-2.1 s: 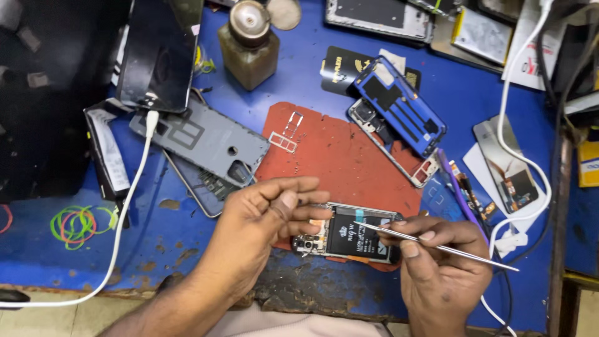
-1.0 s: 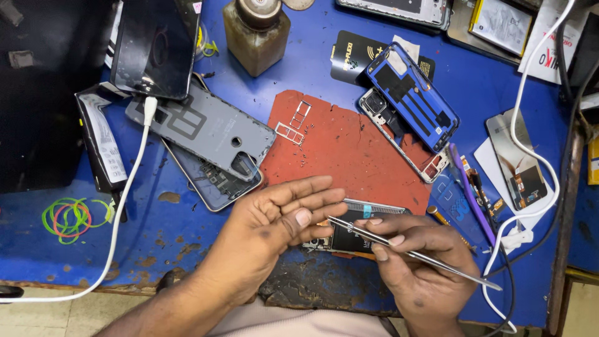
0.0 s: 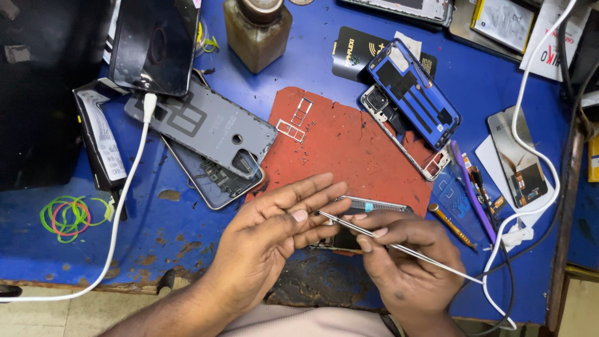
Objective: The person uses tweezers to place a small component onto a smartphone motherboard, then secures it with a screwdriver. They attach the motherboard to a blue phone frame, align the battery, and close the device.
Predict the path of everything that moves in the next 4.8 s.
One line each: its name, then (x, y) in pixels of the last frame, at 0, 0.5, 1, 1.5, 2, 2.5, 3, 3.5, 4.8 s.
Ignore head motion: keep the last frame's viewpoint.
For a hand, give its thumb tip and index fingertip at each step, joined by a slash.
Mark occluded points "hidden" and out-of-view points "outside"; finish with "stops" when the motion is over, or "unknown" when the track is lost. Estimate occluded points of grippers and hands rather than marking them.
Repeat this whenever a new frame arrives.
metal tweezers: (399, 247) (424, 224) (421, 222) (403, 233) (384, 246) (381, 246) (394, 241) (390, 245) (394, 231)
tiny black phone component: (316, 213) (331, 211) (329, 210) (316, 214) (308, 212) (310, 211) (316, 208) (317, 210) (318, 214)
left hand: (302, 211)/(329, 177) (260, 212)/(266, 200) (241, 207)/(257, 190) (269, 234)/(284, 210) (272, 238)/(291, 209) (272, 241)/(296, 212) (283, 234)/(304, 209) (282, 231)/(297, 208) (287, 247)/(305, 221)
right hand: (367, 239)/(386, 230) (388, 223)/(421, 208) (384, 220)/(417, 208) (364, 225)/(392, 220) (349, 231)/(372, 230) (346, 229)/(369, 230) (364, 229)/(385, 225) (358, 235)/(378, 230) (368, 235)/(387, 220)

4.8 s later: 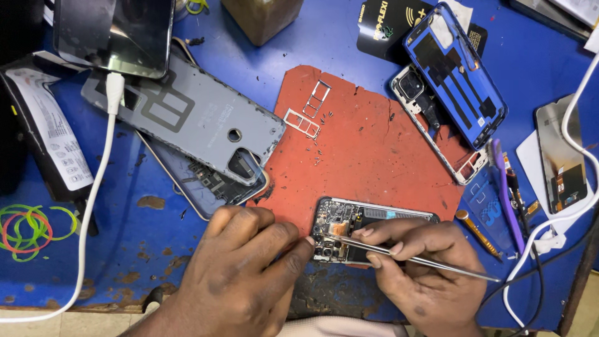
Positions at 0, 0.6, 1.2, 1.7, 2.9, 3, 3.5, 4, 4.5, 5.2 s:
metal tweezers: (410, 258) (411, 261) (408, 269) (408, 267) (448, 265) (446, 265) (440, 268) (377, 292) (341, 293) (499, 296)
opened smartphone with exposed battery: (374, 233) (374, 233) (374, 233) (374, 233) (374, 233) (374, 233) (374, 233) (368, 242) (362, 242) (373, 237)
left hand: (286, 274)/(308, 247) (284, 270)/(307, 246) (285, 271)/(308, 247) (288, 275)/(309, 249) (281, 275)/(308, 245) (282, 268)/(306, 238) (285, 272)/(306, 241) (289, 280)/(310, 240) (272, 270)/(295, 238) (280, 256)/(305, 225)
right hand: (379, 258)/(403, 247) (378, 257)/(402, 249) (370, 257)/(392, 257) (372, 258)/(393, 255) (414, 255)/(451, 257) (412, 254)/(450, 258) (402, 256)/(439, 259) (356, 274)/(345, 243) (331, 271)/(317, 233) (553, 305)/(445, 257)

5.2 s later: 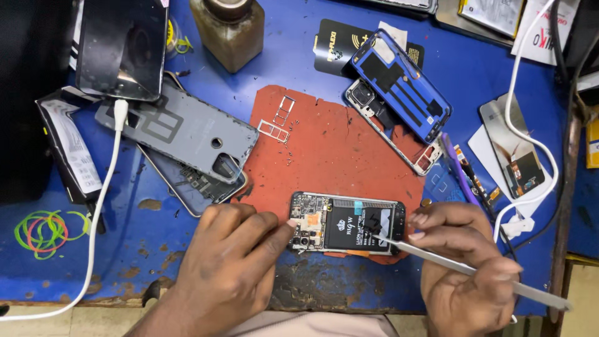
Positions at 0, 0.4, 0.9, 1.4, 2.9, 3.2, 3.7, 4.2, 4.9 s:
metal tweezers: (468, 271) (385, 259) (373, 279) (466, 260) (366, 257) (360, 260) (441, 264) (476, 270) (412, 268)
left hand: (270, 256)/(289, 223) (275, 261)/(293, 226) (271, 260)/(285, 234) (272, 264)/(289, 234) (303, 256)/(311, 219) (303, 257)/(312, 220) (306, 259)/(313, 221) (304, 268)/(306, 226) (308, 255)/(313, 215)
right hand: (511, 270)/(420, 243) (343, 244)/(348, 235) (330, 252)/(337, 249) (415, 235)/(432, 240) (342, 243)/(322, 208) (342, 246)/(325, 207) (409, 228)/(401, 205) (429, 237)/(437, 222) (370, 264)/(377, 228)

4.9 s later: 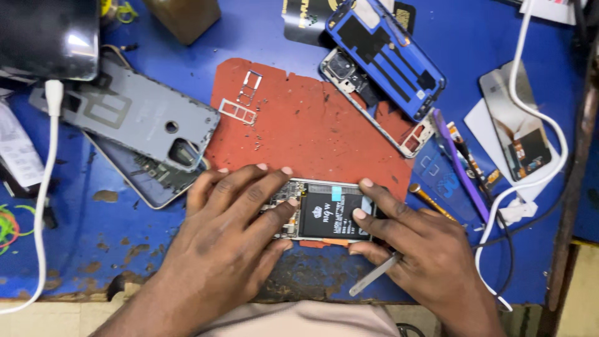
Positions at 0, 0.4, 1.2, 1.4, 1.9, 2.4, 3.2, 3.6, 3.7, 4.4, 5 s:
metal tweezers: (398, 257) (401, 254) (401, 254) (402, 254) (403, 259) (396, 259) (395, 256) (395, 254) (397, 253) (367, 258) (368, 263)
left hand: (286, 246)/(291, 204) (276, 246)/(284, 202) (285, 247)/(289, 214) (251, 232)/(259, 208) (253, 243)/(267, 216) (270, 260)/(281, 227) (273, 252)/(285, 222) (272, 259)/(283, 233) (274, 254)/(284, 228) (242, 241)/(261, 228) (251, 245)/(267, 230)
right hand: (354, 253)/(362, 216) (360, 249)/(366, 215) (359, 248)/(368, 213) (362, 249)/(370, 213) (362, 252)/(369, 212) (357, 247)/(364, 213) (361, 222)/(361, 209) (361, 223)/(361, 211) (365, 223)/(366, 212) (337, 244)/(344, 240) (330, 244)/(342, 243)

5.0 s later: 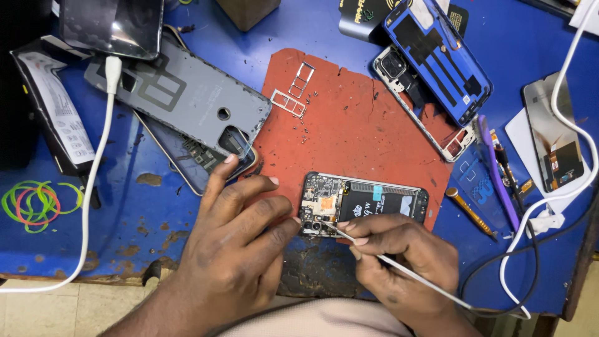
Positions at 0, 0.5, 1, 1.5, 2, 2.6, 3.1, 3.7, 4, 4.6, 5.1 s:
metal tweezers: (397, 265) (391, 264) (399, 256) (403, 260) (547, 234) (541, 234) (449, 233) (453, 222) stops
blue phone back cover: (437, 60) (437, 60) (437, 60) (437, 60) (437, 60) (437, 60) (437, 60) (443, 52) (438, 52) (535, 39) (514, 58)
left hand: (277, 239)/(296, 225) (286, 243)/(309, 215) (285, 238)/(311, 213) (291, 243)/(317, 207) (306, 248)/(319, 203) (300, 232)/(307, 197) (300, 231)/(310, 197) (308, 230)/(317, 199) (309, 232)/(318, 201) (306, 233)/(314, 203) (298, 232)/(304, 200)
right hand: (355, 243)/(369, 243) (353, 240)/(369, 245) (365, 238)/(374, 236) (366, 236)/(377, 233) (512, 215)/(534, 223) (486, 239)/(499, 224) (448, 245)/(461, 236) (452, 125)/(461, 112) (439, 108)/(444, 97) (529, 94)/(541, 88) outside

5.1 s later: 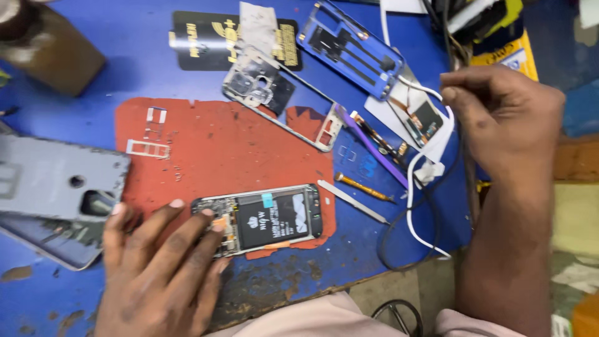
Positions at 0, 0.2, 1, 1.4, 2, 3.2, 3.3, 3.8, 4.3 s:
silver and black phone midframe: (284, 101) (284, 101) (280, 104) (285, 106) (296, 99) (327, 99) (327, 96) (301, 105) (301, 105)
gray phone back cover: (37, 175) (37, 175) (37, 175) (37, 175) (37, 175) (37, 175) (37, 175) (37, 175) (25, 172)
black motherboard cover plate: (58, 238) (58, 238) (58, 238) (58, 238) (58, 238) (58, 238) (58, 238) (58, 238) (67, 223)
left hand: (218, 262)/(213, 230) (217, 263)/(211, 231) (177, 251)/(180, 229) (190, 258)/(195, 235) (193, 258)/(196, 235) (214, 260)/(212, 234) (222, 269)/(224, 240) (102, 236)/(76, 222) (125, 226)/(57, 199)
right hand: (450, 85)/(452, 72) (479, 106)/(481, 96) (305, 152)/(306, 80) (309, 156)/(313, 72) (315, 149)/(324, 77) (343, 139)/(348, 80) (340, 138)/(346, 79) (248, 184)/(232, 141) (134, 204)/(81, 143)

